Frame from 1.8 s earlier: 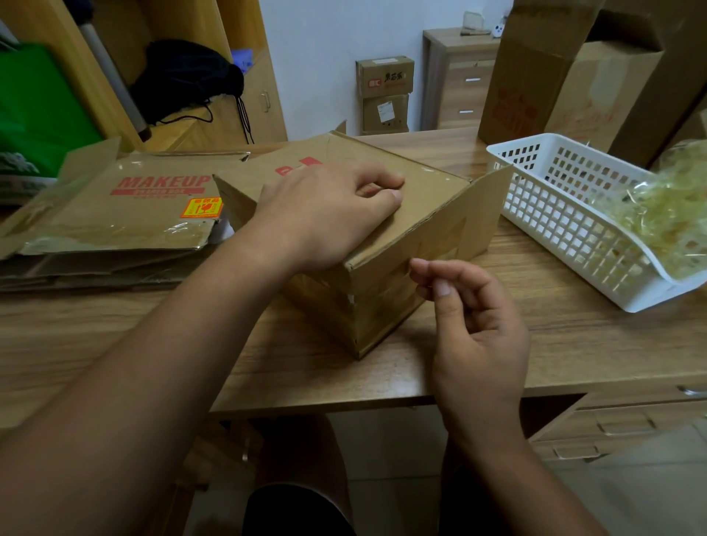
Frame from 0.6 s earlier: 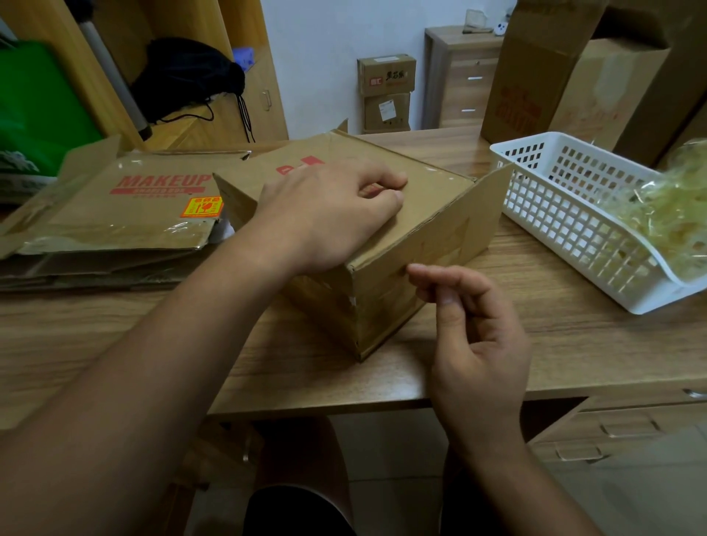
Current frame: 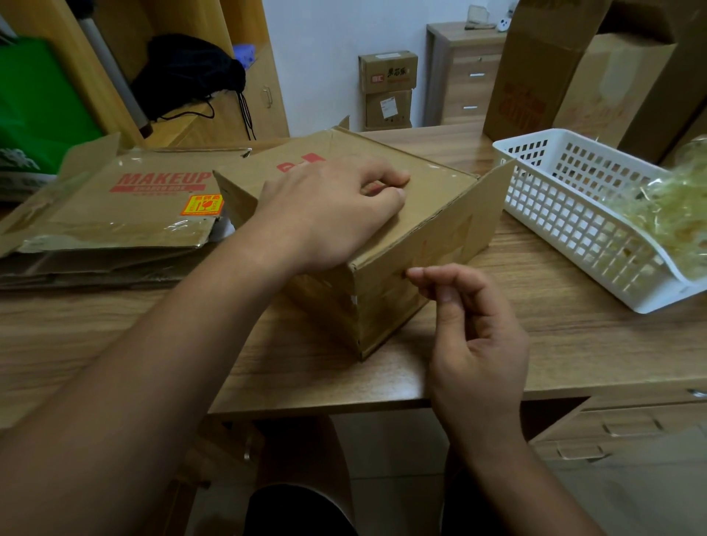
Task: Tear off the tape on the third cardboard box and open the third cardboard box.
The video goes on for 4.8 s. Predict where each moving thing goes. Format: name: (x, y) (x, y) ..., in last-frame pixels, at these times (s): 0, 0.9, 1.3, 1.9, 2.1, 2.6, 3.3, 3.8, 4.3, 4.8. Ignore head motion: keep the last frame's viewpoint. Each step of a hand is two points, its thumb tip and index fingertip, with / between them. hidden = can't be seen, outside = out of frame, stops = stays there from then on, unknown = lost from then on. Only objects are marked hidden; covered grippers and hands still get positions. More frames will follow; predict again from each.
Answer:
strip of clear yellowish packing tape: (397, 284) (397, 284) (397, 284) (397, 284) (399, 286) (394, 308) (391, 308) (388, 305) (387, 301) (383, 300)
right hand: (446, 288)/(431, 269) (418, 264)/(442, 251) (416, 274)/(432, 262) (408, 283)/(412, 265) (415, 301)/(412, 292) (413, 338)/(412, 336) (421, 320)/(425, 319) (426, 301)/(413, 283) (405, 311)/(395, 292) (404, 296)/(394, 283)

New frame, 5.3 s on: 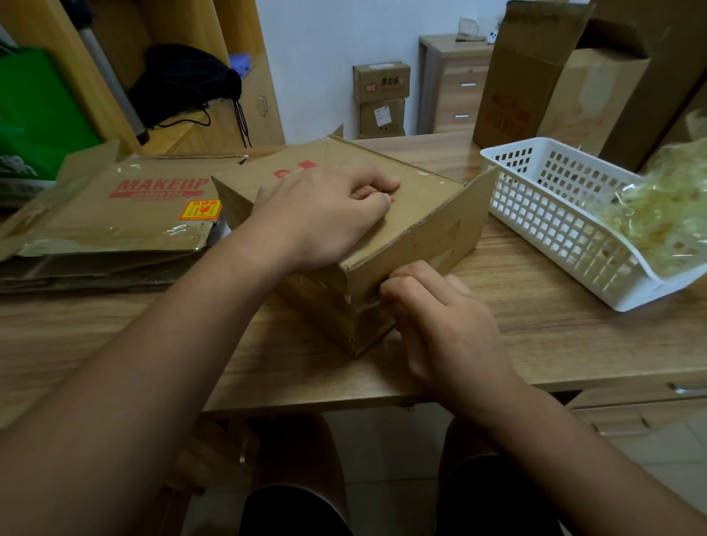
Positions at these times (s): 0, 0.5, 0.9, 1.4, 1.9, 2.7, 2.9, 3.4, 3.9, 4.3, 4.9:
strip of clear yellowish packing tape: (377, 302) (380, 303) (379, 302) (391, 292) (397, 285) (404, 283) (409, 278) (416, 274) (422, 276) (421, 278) (432, 289)
left hand: (389, 186)/(402, 169) (391, 185)/(403, 168) (390, 184)/(404, 168) (390, 185)/(403, 169) (393, 185)/(405, 171) (393, 184)/(406, 170) (392, 185)/(404, 171) (391, 183)/(404, 168) (391, 182)/(402, 168) (386, 183)/(403, 170) (408, 155)/(390, 191)
right hand: (406, 309)/(386, 295) (396, 286)/(395, 282) (399, 298)/(390, 293) (422, 294)/(424, 287) (423, 268)/(422, 261) (432, 280)/(435, 259) (438, 261)/(435, 248) (441, 263)/(439, 264) (433, 283)/(446, 246) (437, 289)/(432, 290) (475, 290)/(484, 294)

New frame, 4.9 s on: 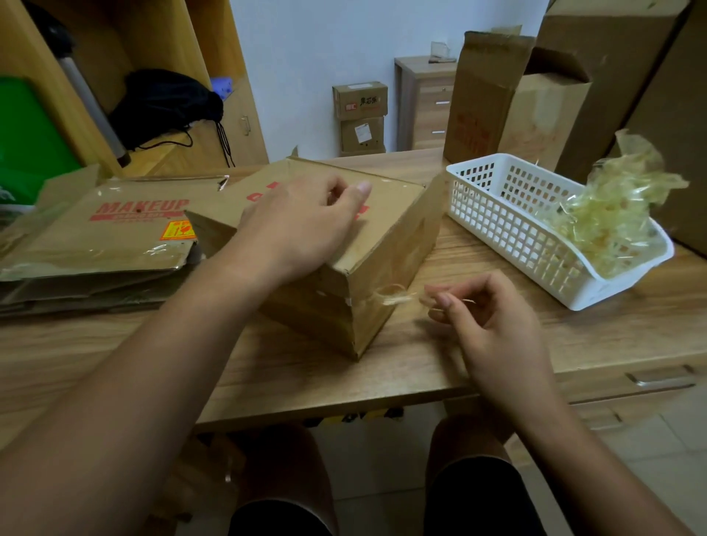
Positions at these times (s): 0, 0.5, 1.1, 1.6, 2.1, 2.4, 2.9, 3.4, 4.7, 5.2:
brown cardboard box with red MAKEUP print: (327, 243) (318, 240) (321, 239) (317, 237) (317, 236) (325, 238) (327, 240) (327, 239) (318, 229) (316, 232)
strip of clear yellowish packing tape: (400, 296) (417, 275) (424, 318) (409, 308) (421, 276) (426, 282) (415, 282) (415, 281) (432, 302) (423, 315)
left hand: (370, 175)/(358, 207) (377, 269)/(386, 193) (405, 244)/(393, 180) (409, 238)/(377, 180) (377, 233)/(372, 181) (393, 231)/(378, 178) (393, 231)/(378, 179) (395, 229)/(379, 177) (402, 292)/(401, 287) (403, 294)/(397, 295)
right hand: (440, 295)/(446, 299) (457, 274)/(458, 259) (446, 330)/(462, 310) (414, 333)/(434, 284) (441, 282)/(434, 268) (423, 305)/(419, 285) (404, 314)/(401, 291) (413, 310)/(404, 298) (467, 282)/(472, 264) (417, 282)/(400, 266)

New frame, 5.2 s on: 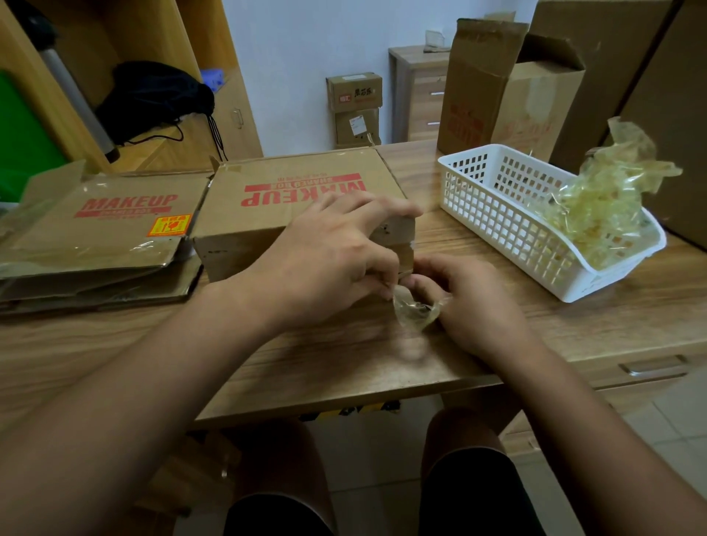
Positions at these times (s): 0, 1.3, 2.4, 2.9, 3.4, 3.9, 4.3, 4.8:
strip of clear yellowish packing tape: (413, 309) (405, 313) (393, 299) (396, 299) (347, 283) (343, 280) (338, 284) (328, 282)
left hand: (392, 289)/(387, 290) (383, 292)/(378, 294) (378, 281)/(378, 282) (397, 339)/(377, 279) (379, 306)/(350, 277) (351, 281)/(341, 272) (345, 284)/(335, 274) (329, 290)/(313, 285)
right hand: (409, 276)/(391, 260) (394, 265)/(394, 246) (390, 265)/(396, 217) (356, 296)/(416, 191) (374, 279)/(390, 216) (381, 274)/(393, 215) stops

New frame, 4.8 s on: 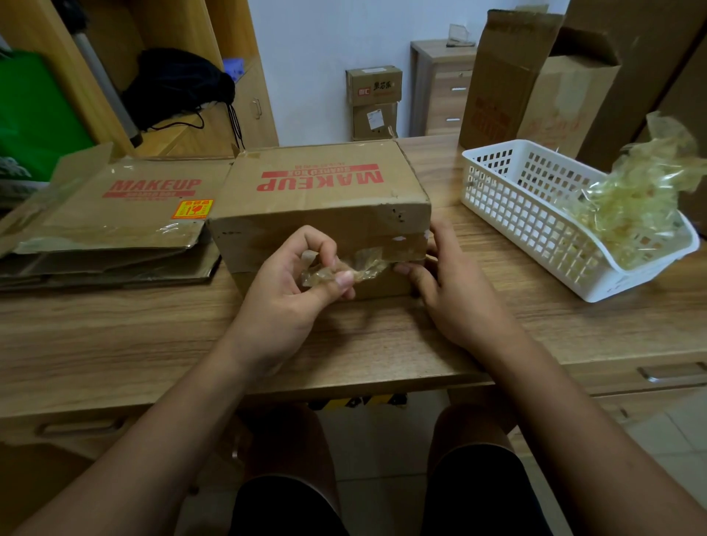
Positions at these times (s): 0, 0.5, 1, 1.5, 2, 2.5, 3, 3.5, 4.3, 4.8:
brown cardboard box with red MAKEUP print: (320, 219) (319, 214) (320, 216) (320, 215) (330, 213) (330, 213) (330, 213) (333, 218) stops
strip of clear yellowish packing tape: (351, 269) (354, 267) (351, 266) (356, 269) (368, 268) (370, 270) (368, 270) (376, 276) (404, 237) (415, 243)
left hand: (352, 277)/(337, 270) (351, 269)/(375, 250) (336, 264)/(368, 254) (329, 277)/(355, 268) (366, 278)/(365, 269) (327, 284)/(351, 267) (313, 225)/(328, 202) (368, 259)/(407, 219) (377, 265)/(372, 256) (385, 281)/(372, 264)
right hand: (402, 266)/(414, 208) (378, 265)/(426, 188) (391, 251)/(402, 214) (392, 250)/(394, 229) (389, 279)/(393, 256) (382, 284)/(387, 255) (406, 259)/(406, 254) (412, 258)/(411, 254) (419, 260)/(421, 260) (402, 283)/(406, 272)

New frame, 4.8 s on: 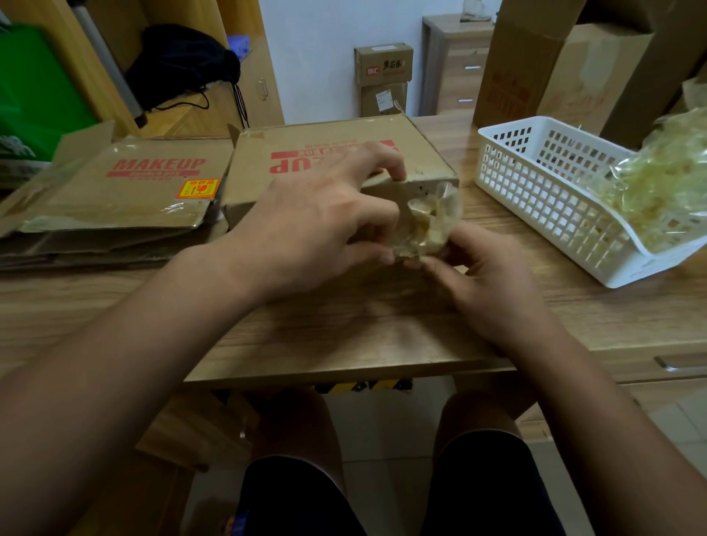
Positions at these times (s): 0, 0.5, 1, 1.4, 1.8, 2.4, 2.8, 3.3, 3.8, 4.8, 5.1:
brown cardboard box with red MAKEUP print: (339, 199) (340, 200) (340, 198) (342, 200) (337, 202) (340, 201) (340, 202) (343, 202) (349, 202) (356, 198) (361, 194)
strip of clear yellowish packing tape: (429, 223) (412, 266) (411, 225) (428, 254) (384, 260) (377, 263) (374, 263) (345, 254) (272, 221) (419, 214) (420, 228)
left hand: (396, 262)/(383, 245) (385, 258)/(368, 254) (401, 263)/(382, 213) (412, 253)/(398, 243) (369, 256)/(367, 263) (364, 261)/(361, 275) (367, 260)/(369, 271) (343, 263)/(338, 267) (282, 240)/(271, 240) (343, 221)/(361, 110) (362, 209)/(388, 159)
right hand: (413, 266)/(417, 253) (429, 265)/(434, 262) (426, 259)/(421, 255) (431, 253)/(419, 259) (436, 241)/(427, 250) (440, 237)/(448, 238) (401, 247)/(429, 191) (408, 242)/(425, 209) (421, 241)/(435, 196) (414, 233)/(409, 239) (418, 248)/(411, 254)

